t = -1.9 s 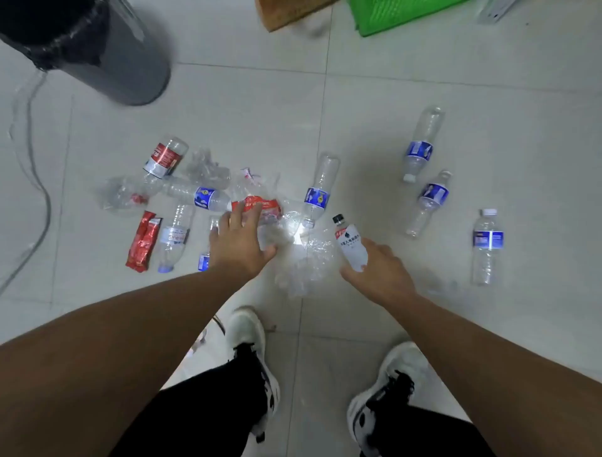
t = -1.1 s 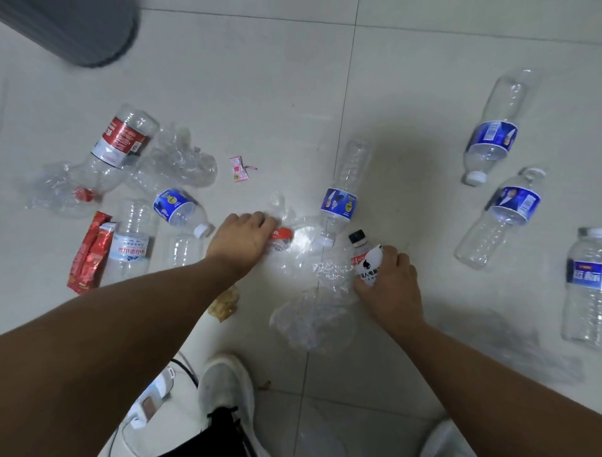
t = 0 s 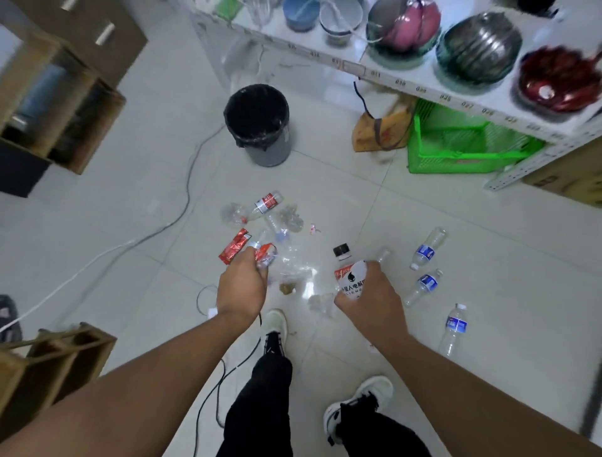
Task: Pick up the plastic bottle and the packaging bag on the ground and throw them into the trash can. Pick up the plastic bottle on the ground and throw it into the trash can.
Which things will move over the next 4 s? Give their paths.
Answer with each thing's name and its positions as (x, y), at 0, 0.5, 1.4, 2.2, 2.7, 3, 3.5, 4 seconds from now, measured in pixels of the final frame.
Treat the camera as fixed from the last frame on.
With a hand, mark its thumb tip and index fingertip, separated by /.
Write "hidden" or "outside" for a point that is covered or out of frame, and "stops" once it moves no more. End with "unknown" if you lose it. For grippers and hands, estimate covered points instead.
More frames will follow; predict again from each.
white-label bottle with black cap: (354, 285) (298, 202) (257, 66) (253, 90) hidden hidden hidden hidden
clear packaging bag with red print: (271, 256) (200, 188) (204, 108) (245, 120) (256, 126) stops
left hand: (258, 261)/(258, 261) (165, 172)/(167, 193) (167, 62)/(169, 86) (244, 83)/(238, 96) (230, 92)/(219, 102) (205, 86)/(191, 96) (132, 133)/(121, 125) (190, 221)/(188, 193)
right hand: (338, 296)/(357, 274) (276, 215)/(300, 188) (238, 69)/(256, 51) (260, 72)/(272, 74) (262, 74)/(277, 77) (234, 62)/(256, 62) (181, 98)/(228, 84) (280, 219)/(332, 190)

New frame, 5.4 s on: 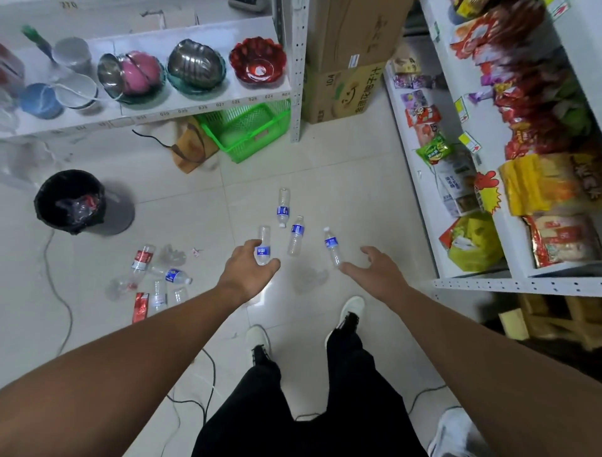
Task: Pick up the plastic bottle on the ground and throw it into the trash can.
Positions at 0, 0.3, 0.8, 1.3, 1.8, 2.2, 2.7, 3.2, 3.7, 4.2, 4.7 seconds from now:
clear bottle with blue label: (297, 236) (297, 236) (297, 236) (297, 236) (299, 230) (290, 232) (244, 253) (170, 292) (102, 318) outside outside
clear bottle with blue label: (333, 248) (333, 248) (333, 248) (333, 248) (330, 244) (327, 240) (311, 235) (252, 245) (203, 257) (97, 251) (87, 219)
left hand: (277, 259)/(260, 241) (303, 245)/(284, 233) (315, 224)/(298, 214) (312, 237)/(294, 229) (305, 239)/(294, 235) (296, 239)/(287, 238) (259, 262)/(245, 263) (196, 298)/(177, 306) (128, 318)/(112, 333) (16, 311)/(3, 322) (16, 270)/outside
right hand: (339, 263)/(360, 247) (367, 243)/(377, 230) (349, 232)/(361, 225) (332, 243)/(342, 235) (322, 244)/(334, 240) (318, 239)/(328, 236) (299, 239)/(312, 232) (238, 258)/(252, 241) (186, 276)/(204, 254) (71, 269)/(99, 248) (63, 235)/(91, 214)

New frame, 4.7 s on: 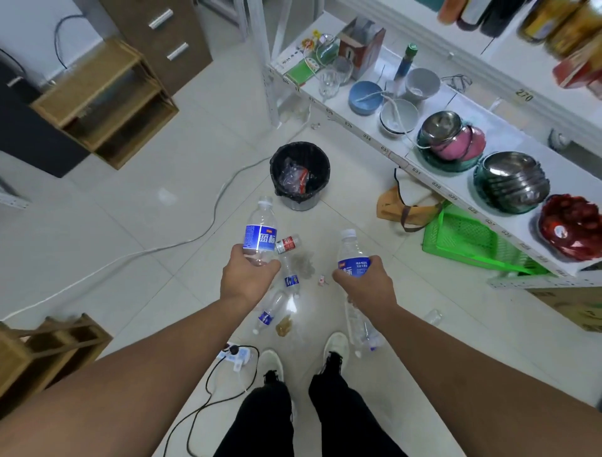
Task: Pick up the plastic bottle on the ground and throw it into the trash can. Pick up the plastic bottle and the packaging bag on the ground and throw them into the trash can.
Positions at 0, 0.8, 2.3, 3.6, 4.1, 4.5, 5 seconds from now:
clear bottle with blue label: (261, 236) (262, 182) (292, 180) stops
clear bottle with blue label: (355, 270) (316, 181) (293, 186) hidden hidden hidden hidden
clear bottle with blue label: (290, 275) (290, 275) (290, 275) (292, 274) (295, 271) (310, 284) (336, 293)
left hand: (278, 263)/(259, 254) (267, 188)/(254, 183) (253, 287)/(236, 279) (269, 318)/(267, 299) (268, 318)/(265, 303) (263, 323)/(253, 311) (279, 328)/(260, 323)
right hand: (333, 274)/(357, 266) (302, 183)/(322, 180) (296, 283)/(314, 275) (286, 295)/(298, 283) (288, 290)/(299, 281) (299, 300)/(310, 298) (330, 313)/(346, 309)

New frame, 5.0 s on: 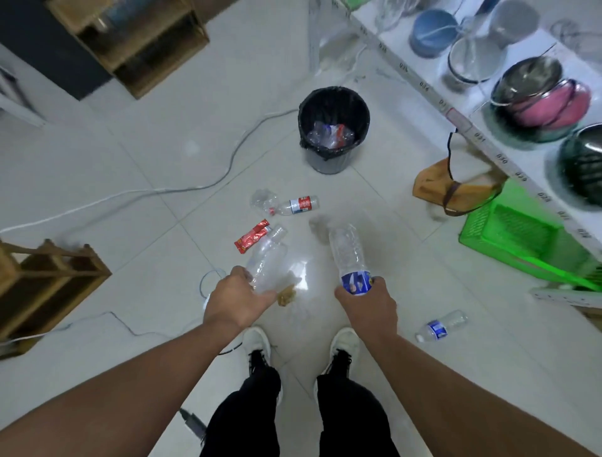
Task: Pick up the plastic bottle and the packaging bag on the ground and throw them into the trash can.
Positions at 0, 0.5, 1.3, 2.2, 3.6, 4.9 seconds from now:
clear bottle with blue label: (265, 270) (277, 221) (284, 155) (332, 126) stops
clear bottle with blue label: (351, 267) (372, 231) (355, 150) (352, 117) stops
clear bottle with pale blue label and cap: (274, 237) (274, 237) (274, 237) (274, 237) (274, 237) (269, 223)
red snack wrapper: (252, 236) (252, 236) (252, 236) (252, 236) (252, 236) (262, 215)
crumpled clear plastic bag: (321, 228) (321, 228) (321, 228) (321, 228) (321, 228) (333, 233)
left hand: (273, 292)/(252, 282) (289, 236)/(261, 219) (279, 131)/(272, 144) (304, 115)/(284, 125) (273, 247)/(247, 224) (274, 235)/(260, 222)
right hand: (340, 286)/(361, 286) (357, 249)/(380, 251) (327, 127)/(352, 141) (366, 123)/(375, 135) (302, 240)/(325, 224) (330, 236)/(336, 231)

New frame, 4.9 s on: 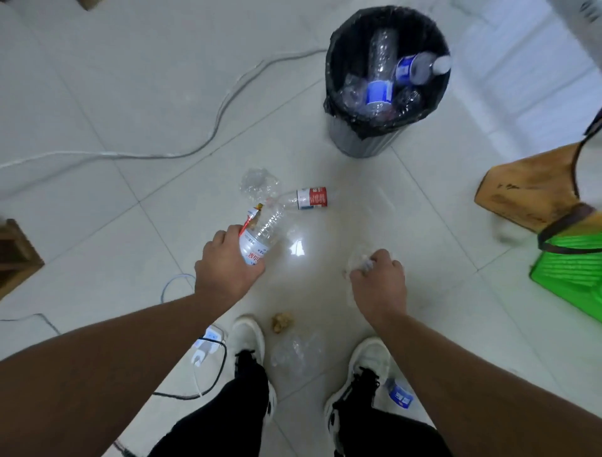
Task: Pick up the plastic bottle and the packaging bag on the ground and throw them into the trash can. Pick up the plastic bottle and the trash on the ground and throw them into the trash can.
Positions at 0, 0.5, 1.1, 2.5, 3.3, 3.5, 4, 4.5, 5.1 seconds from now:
clear bottle with pale blue label and cap: (258, 240) (343, 135) (357, 3) (382, 56) stops
red snack wrapper: (249, 221) (314, 98) outside (355, 45) stops
crumpled clear plastic bag: (362, 267) (556, 218) (485, 110) (404, 90) stops
left hand: (264, 262)/(243, 237) (364, 185)/(313, 140) (379, 37)/(329, 10) (347, 93)/(307, 90) (494, 384)/(387, 260) outside/(379, 319) outside/(304, 368) outside/(283, 391) (317, 390)/(304, 346)
right hand: (358, 273)/(368, 264) (570, 234)/(587, 213) (477, 85)/(496, 81) (450, 104)/(487, 119) outside outside outside outside outside/(427, 448)

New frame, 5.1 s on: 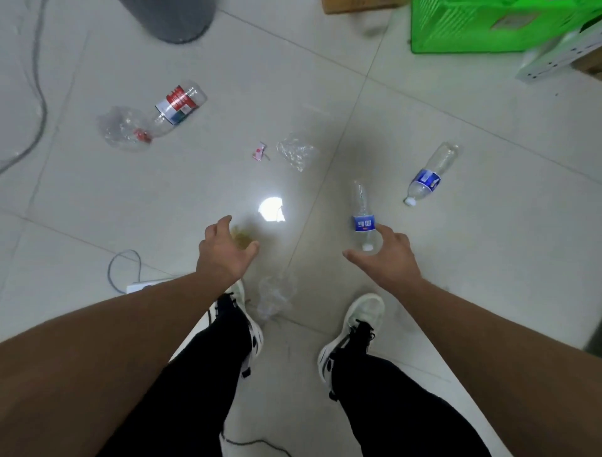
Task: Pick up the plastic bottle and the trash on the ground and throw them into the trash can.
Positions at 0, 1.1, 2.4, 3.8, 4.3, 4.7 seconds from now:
clear bottle with blue label: (363, 218) (338, 214) outside outside outside outside
crumpled brown paper: (243, 238) (248, 237) (3, 94) outside outside outside
left hand: (258, 244)/(230, 220) (233, 219)/(237, 222) outside outside outside outside
right hand: (345, 250)/(375, 226) (326, 233)/(348, 222) outside outside outside outside

